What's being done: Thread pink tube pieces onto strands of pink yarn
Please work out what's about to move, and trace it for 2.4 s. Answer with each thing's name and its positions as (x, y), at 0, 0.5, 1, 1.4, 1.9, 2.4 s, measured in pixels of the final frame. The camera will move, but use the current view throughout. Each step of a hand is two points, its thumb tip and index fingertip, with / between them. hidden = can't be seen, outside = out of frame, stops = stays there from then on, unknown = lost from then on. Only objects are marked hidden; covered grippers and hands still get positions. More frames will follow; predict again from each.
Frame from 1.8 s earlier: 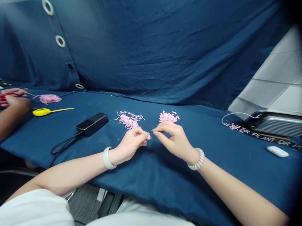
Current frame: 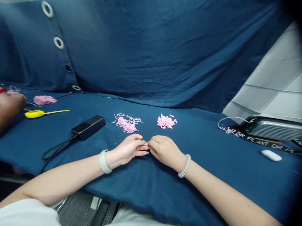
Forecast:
small knotted pink yarn piece: (147, 145) (150, 140) stops
left hand: (146, 143)/(143, 139) (150, 139)/(146, 139) (151, 141)/(150, 138) (150, 141)/(151, 141) (152, 145)/(152, 141) (150, 140)/(150, 141)
right hand: (150, 146)/(151, 149) (153, 140)/(151, 143) (151, 139)/(150, 141) (150, 142)/(149, 143) stops

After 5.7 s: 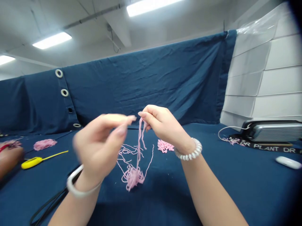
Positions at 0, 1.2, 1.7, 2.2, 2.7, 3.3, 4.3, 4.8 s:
bundle of pink yarn strands: (134, 175) (135, 183) (136, 183) (136, 184) (139, 183) (132, 151) stops
single pink yarn strand: (140, 135) (173, 118) (161, 120) (171, 117) (172, 120) (176, 123) hidden hidden
left hand: (135, 123)/(135, 116) (145, 137)/(140, 145) (154, 139)/(151, 142) (141, 170)/(141, 172) (144, 170)/(145, 174) (131, 140)/(133, 140) unknown
right hand: (140, 112)/(145, 125) (245, 67)/(229, 92) (157, 97)/(157, 92) (170, 94)/(170, 84) (175, 93)/(177, 98) (178, 91)/(181, 92) unknown

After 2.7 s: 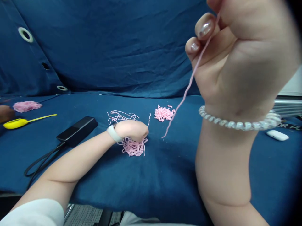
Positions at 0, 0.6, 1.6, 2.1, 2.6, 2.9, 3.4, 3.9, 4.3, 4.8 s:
bundle of pink yarn strands: (134, 145) (104, 111) stops
single pink yarn strand: (194, 70) (197, 78) hidden hidden (198, 112) (180, 104) (167, 82) (155, 91) (167, 99) (147, 117)
left hand: (139, 136)/(139, 139) (125, 106)/(127, 107) unknown

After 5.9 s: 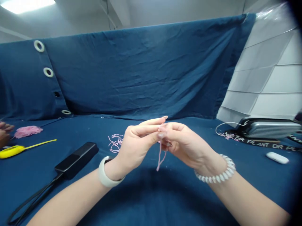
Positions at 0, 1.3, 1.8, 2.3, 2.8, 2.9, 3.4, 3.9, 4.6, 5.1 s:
single pink yarn strand: (160, 154) (149, 123) (155, 133) (159, 139) (156, 146) (156, 148) (155, 146) (165, 138) (170, 127) (159, 118)
left hand: (165, 132)/(167, 127) (147, 110)/(151, 111) (148, 109)/(151, 113) (163, 127)/(164, 134) (168, 140)/(162, 148) (168, 141)/(160, 149) (168, 146)/(161, 152) (173, 140)/(172, 145) (170, 140)/(165, 144) (160, 123)/(161, 119)
right hand: (160, 130)/(166, 138) (151, 128)/(151, 140) (161, 130)/(171, 141) (165, 131)/(171, 135) (166, 137)/(160, 138) (165, 138)/(160, 140) (161, 141)/(154, 140) (168, 126)/(170, 132) (174, 117)/(176, 124) (165, 121)/(165, 128)

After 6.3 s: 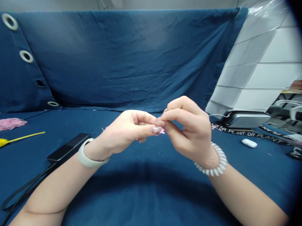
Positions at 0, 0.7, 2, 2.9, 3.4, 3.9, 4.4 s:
single pink yarn strand: (160, 127) (160, 135) (153, 125) (159, 133) (153, 125) (147, 123) (152, 125)
left hand: (165, 132)/(161, 133) (169, 142)/(165, 142) (160, 127)/(150, 129) (162, 140)/(160, 140) (154, 120)/(153, 121) (145, 121)/(143, 103) (150, 119)/(148, 104)
right hand: (162, 119)/(160, 128) (158, 126)/(165, 145) unknown

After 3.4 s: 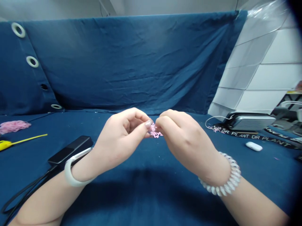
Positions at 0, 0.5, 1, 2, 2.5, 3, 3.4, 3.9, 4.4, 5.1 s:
single pink yarn strand: (153, 127) (147, 126) (152, 128) (165, 138) (169, 130) (184, 124) (179, 129) (173, 133) (171, 135) (165, 132)
left hand: (153, 123)/(152, 124) (144, 123)/(142, 105) (149, 122)/(148, 107) (159, 147)/(145, 117) (163, 141)/(153, 118) (179, 163)/(193, 158) (167, 133)/(170, 121) (169, 140)/(174, 130) (169, 140)/(170, 137) (161, 138)/(160, 140)
right hand: (161, 125)/(161, 134) (153, 127)/(151, 130) (161, 128)/(153, 134) (164, 133)/(152, 134) (173, 129)/(162, 130) (184, 128)/(188, 122) (174, 125)/(171, 129) (169, 131)/(170, 129) (167, 133)/(167, 129) (163, 131)/(161, 132)

